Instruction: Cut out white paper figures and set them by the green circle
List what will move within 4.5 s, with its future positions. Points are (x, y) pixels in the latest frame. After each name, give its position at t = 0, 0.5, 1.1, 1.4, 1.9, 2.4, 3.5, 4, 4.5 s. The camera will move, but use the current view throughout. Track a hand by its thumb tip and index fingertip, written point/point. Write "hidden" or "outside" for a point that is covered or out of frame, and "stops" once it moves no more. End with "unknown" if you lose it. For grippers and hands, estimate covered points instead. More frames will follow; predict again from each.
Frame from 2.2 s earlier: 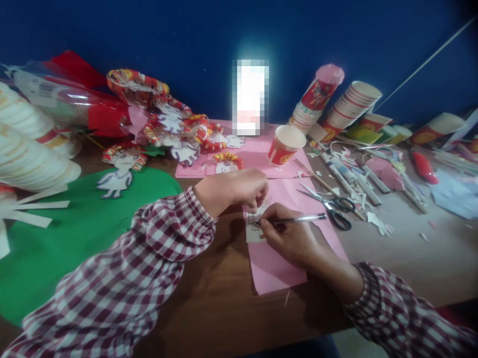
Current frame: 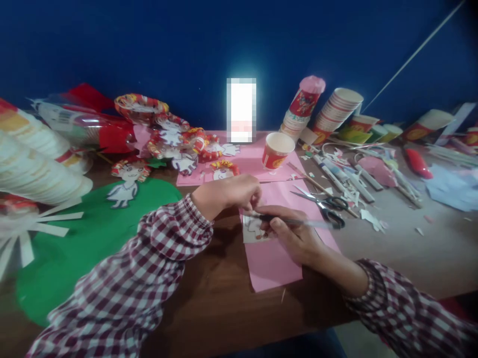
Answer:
black and clear pen: (291, 221) (288, 249) (277, 248) (275, 248) (282, 245) (285, 214) (280, 243) stops
right hand: (269, 218)/(256, 211) (270, 234)/(257, 232) (264, 232)/(251, 230) (264, 232)/(252, 231) (270, 230)/(259, 228) (263, 220)/(260, 221) (273, 224)/(261, 219) (269, 223)/(261, 219) (269, 223)/(261, 220)

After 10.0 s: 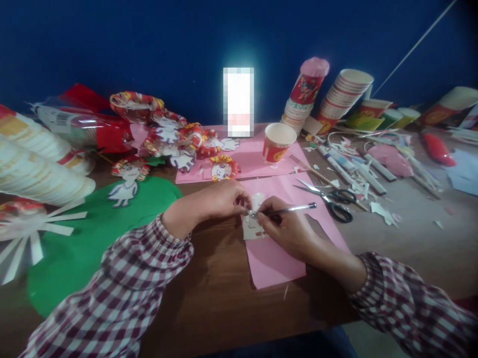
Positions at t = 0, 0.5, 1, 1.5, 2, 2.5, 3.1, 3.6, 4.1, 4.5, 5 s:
black and clear pen: (284, 210) (284, 211) (284, 211) (284, 211) (283, 211) (290, 204) (309, 204) (320, 202) (325, 195) (327, 194) (323, 196)
left hand: (245, 211)/(249, 211) (244, 211)/(249, 211) (243, 211)/(249, 212) (244, 211)/(249, 212) (243, 211)/(249, 212) (243, 211)/(249, 211) (246, 202)/(250, 204) (252, 202)/(249, 198) (257, 202)/(250, 200) (256, 205)/(245, 206) (251, 206)/(254, 203)
right hand: (260, 215)/(260, 216) (259, 217)/(259, 217) (258, 219)/(258, 219) (258, 219)/(259, 220) (257, 220)/(258, 220) (264, 212)/(266, 214) (276, 201)/(274, 200) (289, 190)/(282, 188) (298, 183)/(287, 185) (300, 183)/(289, 186) (298, 186)/(287, 191)

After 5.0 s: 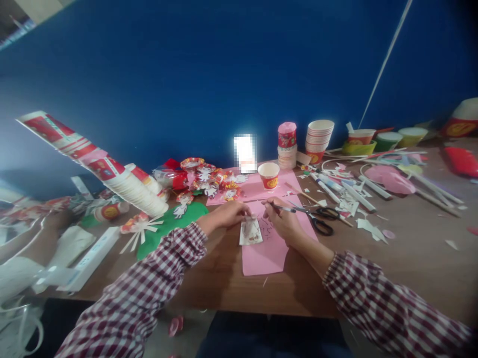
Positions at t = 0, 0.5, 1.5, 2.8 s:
clear tracing sheet with figure outline: (251, 230) (250, 228) (224, 196) hidden
left hand: (247, 219)/(251, 218) (245, 222)/(252, 220) (218, 203)/(215, 201) (240, 231)/(236, 239)
right hand: (266, 202)/(263, 207) (265, 205)/(262, 207) (265, 205)/(262, 207) (272, 211)/(262, 200)

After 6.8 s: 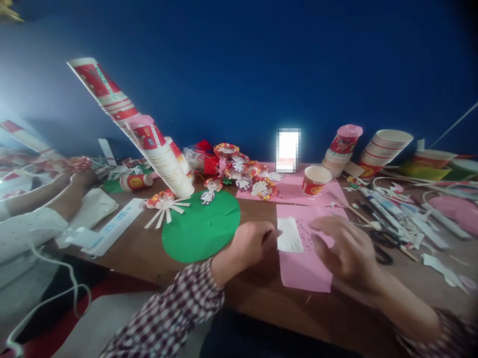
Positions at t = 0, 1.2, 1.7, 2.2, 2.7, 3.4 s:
small white paper piece: (289, 235) (304, 228) stops
left hand: (279, 233)/(269, 244) (282, 211)/(282, 208) (284, 214)/(285, 213) (285, 217)/(289, 217) (286, 215)/(289, 215) (288, 215)/(289, 213)
right hand: (317, 235)/(313, 226) (310, 213)/(307, 209) (308, 220)/(304, 212) (304, 224)/(299, 215) stops

